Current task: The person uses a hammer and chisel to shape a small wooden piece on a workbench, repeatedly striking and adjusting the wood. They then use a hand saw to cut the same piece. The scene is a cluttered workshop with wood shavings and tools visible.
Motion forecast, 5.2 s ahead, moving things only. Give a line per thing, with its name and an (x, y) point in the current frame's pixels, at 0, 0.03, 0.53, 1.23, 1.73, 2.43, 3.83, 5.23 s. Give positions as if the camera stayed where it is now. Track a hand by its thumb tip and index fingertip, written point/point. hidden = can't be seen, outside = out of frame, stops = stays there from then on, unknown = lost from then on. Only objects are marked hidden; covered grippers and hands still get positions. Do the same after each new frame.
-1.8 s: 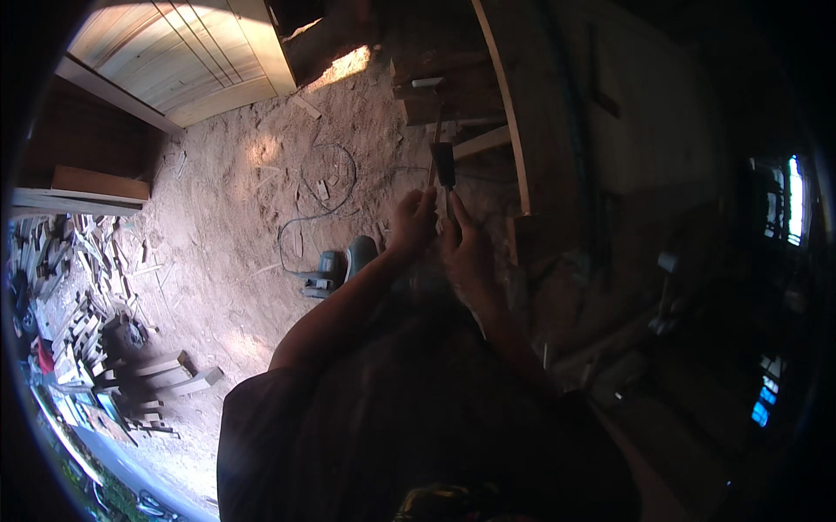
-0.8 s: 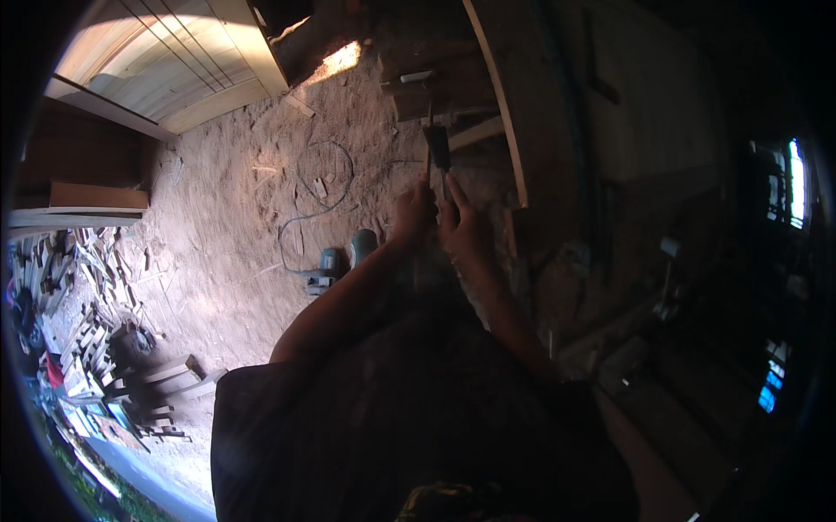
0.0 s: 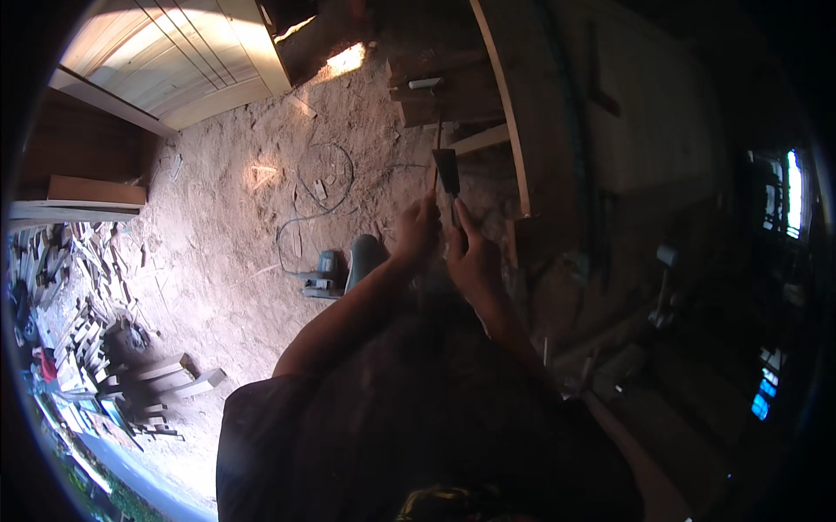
dark broad-bladed knife: (449, 177) (450, 173) (449, 127) (451, 128) (451, 146) (454, 145) (453, 136) (455, 134)
right hand: (453, 199)/(459, 173) (453, 204)/(460, 177) (449, 176)/(456, 153) (450, 188)/(457, 168) (448, 191)/(454, 168) (451, 185)/(459, 162) (454, 185)/(460, 162) (452, 188)/(458, 168)

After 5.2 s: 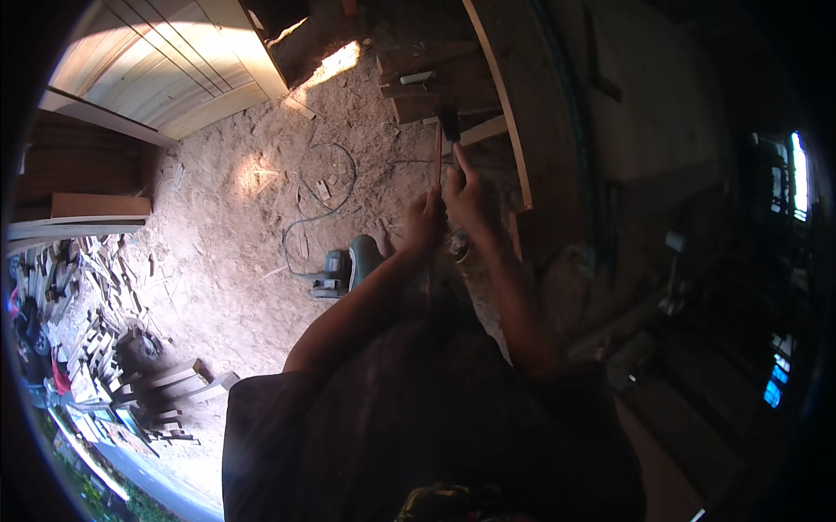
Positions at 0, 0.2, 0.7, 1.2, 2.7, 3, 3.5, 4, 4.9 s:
thin wooden stick: (436, 167) (436, 165) (433, 170) (432, 170) (434, 166) (432, 165) (436, 167) (440, 175) (407, 200)
dark broad-bladed knife: (452, 130) (453, 128) (447, 163) (446, 138) (448, 124) (449, 134) (451, 130) (444, 155) (486, 163)
left hand: (435, 186)/(445, 205) (430, 183)/(442, 201) (431, 181)/(441, 199) (423, 178)/(443, 194) (433, 179)/(441, 195) (425, 177)/(444, 194) (431, 176)/(447, 192) (437, 182)/(446, 194) (387, 218)/(390, 235)
right hand: (451, 185)/(457, 165) (456, 171)/(461, 151) (453, 204)/(456, 176) (449, 181)/(454, 155) (450, 174)/(455, 150) (452, 179)/(458, 155) (453, 180)/(459, 157) (450, 185)/(455, 158) (461, 182)/(465, 177)

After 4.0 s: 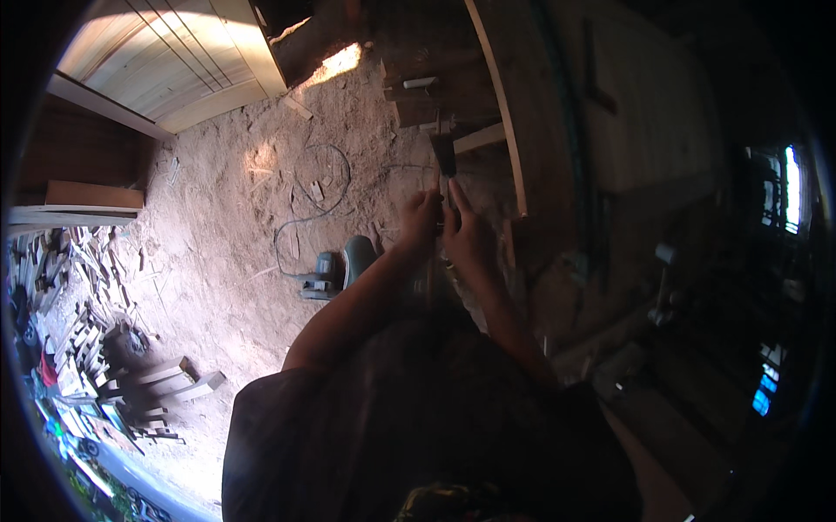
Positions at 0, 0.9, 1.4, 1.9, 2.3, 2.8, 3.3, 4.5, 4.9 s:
thin wooden stick: (438, 180) (407, 209) (397, 258) (285, 297) (400, 191) (629, 177) (610, 175) (628, 233) (619, 228)
dark broad-bladed knife: (445, 161) (487, 172) (507, 147) (476, 108) (495, 106) stops
hammer: (604, 222) (604, 222) (604, 222) (604, 222) (604, 222) (600, 230) (628, 299) (602, 321) (682, 320)
left hand: (434, 187)/(442, 199) (384, 220)/(386, 238) (373, 272)/(379, 276) (284, 276)/(277, 256) (383, 194)/(382, 185) (584, 177)/(584, 160) (564, 186)/(570, 174) (584, 222)/(586, 219) (579, 225)/(579, 220)
right hand: (448, 190)/(454, 164) (459, 187)/(463, 183) (472, 179)/(482, 180) (447, 119)/(474, 102) (593, 236)/(611, 230) (592, 246)/(596, 243) (607, 304)/(603, 305) (599, 347)/(607, 344) (654, 351)/(676, 322)

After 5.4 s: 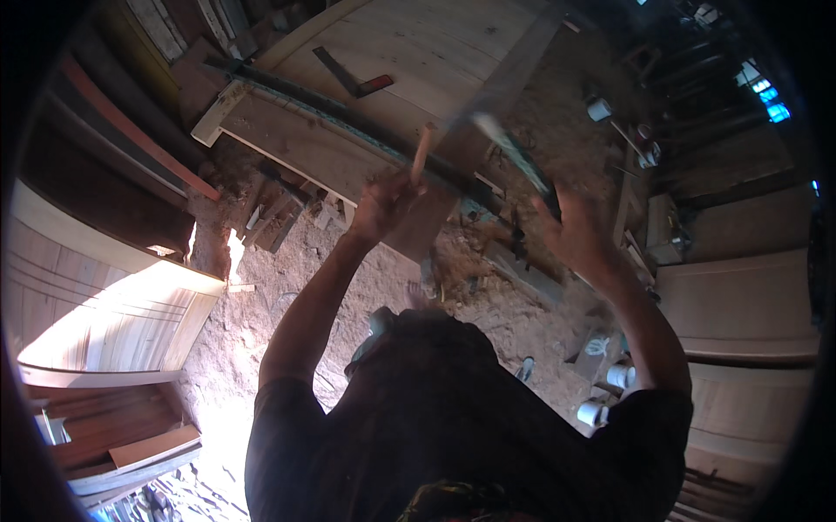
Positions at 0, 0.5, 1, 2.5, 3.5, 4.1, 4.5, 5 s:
dark broad-bladed knife: (287, 187) (287, 187) (287, 187) (299, 198) (429, 271) (448, 233) (447, 232) (430, 240)
hammer: (509, 150) (548, 252) (548, 206) (553, 275) (550, 299) (607, 353) (549, 314) (532, 279)
left hand: (420, 190)/(421, 183) (387, 228)/(395, 231) (390, 223)/(397, 225) (295, 209)/(309, 186) (462, 308)/(469, 287) (482, 253)/(477, 250) (481, 251)/(483, 242) (434, 250)/(437, 235)
right hand: (551, 216)/(555, 196) (540, 299)/(546, 302) (552, 247)/(560, 250) (534, 310)/(540, 311) (522, 309)/(514, 314) (598, 359)/(584, 349) (517, 329)/(513, 329) (514, 306)/(513, 310)

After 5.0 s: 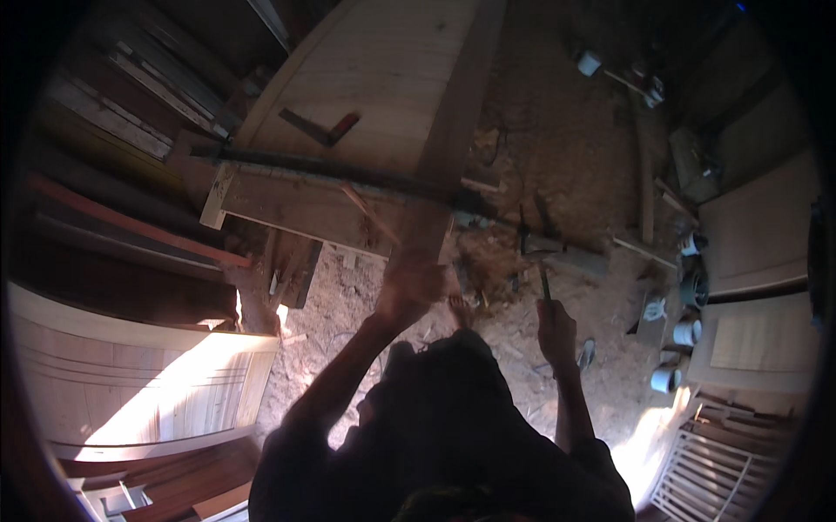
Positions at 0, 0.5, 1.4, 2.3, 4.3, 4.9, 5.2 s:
thin wooden stick: (370, 213) (365, 233) (326, 278) (305, 382) (361, 374) (361, 322) (339, 297)
dark broad-bladed knife: (418, 271) (389, 248) (381, 299) (458, 272) (354, 272) (373, 200) (417, 200)
hammer: (543, 277) (447, 165) (438, 159) stops
left hand: (433, 275)/(431, 260) (418, 235)/(400, 210) (404, 310)/(386, 295) (311, 369)/(317, 366) (336, 398)/(313, 425) (382, 347)/(383, 346) (350, 308)/(354, 308)
right hand: (539, 304)/(541, 307) (455, 181)/(452, 167) (431, 303)/(424, 297) (470, 314)/(471, 294) (395, 285)/(388, 272) (395, 235)/(396, 212) (439, 239)/(440, 209)

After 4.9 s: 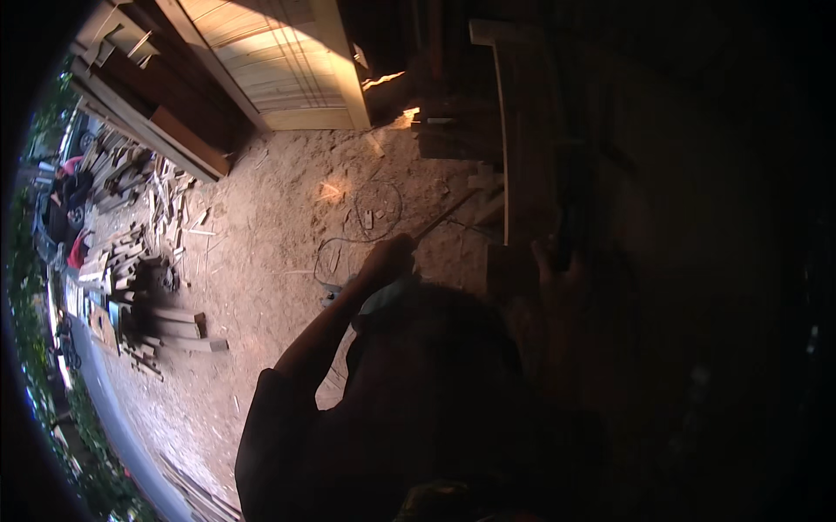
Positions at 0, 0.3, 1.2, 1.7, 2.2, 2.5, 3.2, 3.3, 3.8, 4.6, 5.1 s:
thin wooden stick: (431, 224) (448, 192) (443, 186) (451, 190) (451, 176) (448, 186) stops
dark broad-bladed knife: (566, 215) (573, 260) (492, 204) (455, 179) (445, 191) (450, 165) (450, 156) (443, 178) (453, 172) (454, 155) (448, 179)
left hand: (410, 252)/(411, 251) (439, 204)/(439, 207) (439, 188)/(450, 206) (448, 189)/(460, 207) (444, 191)/(457, 209) (444, 187)/(454, 207) (439, 189)/(448, 211) stops
right hand: (537, 248)/(556, 239) (540, 292)/(567, 284) (483, 244)/(500, 223) (458, 221)/(467, 208) (445, 229)/(456, 215) (446, 205)/(459, 194) (443, 190)/(455, 181) (442, 197)/(453, 186) (448, 215)/(458, 203) (446, 196)/(458, 184) (443, 206)/(455, 192)

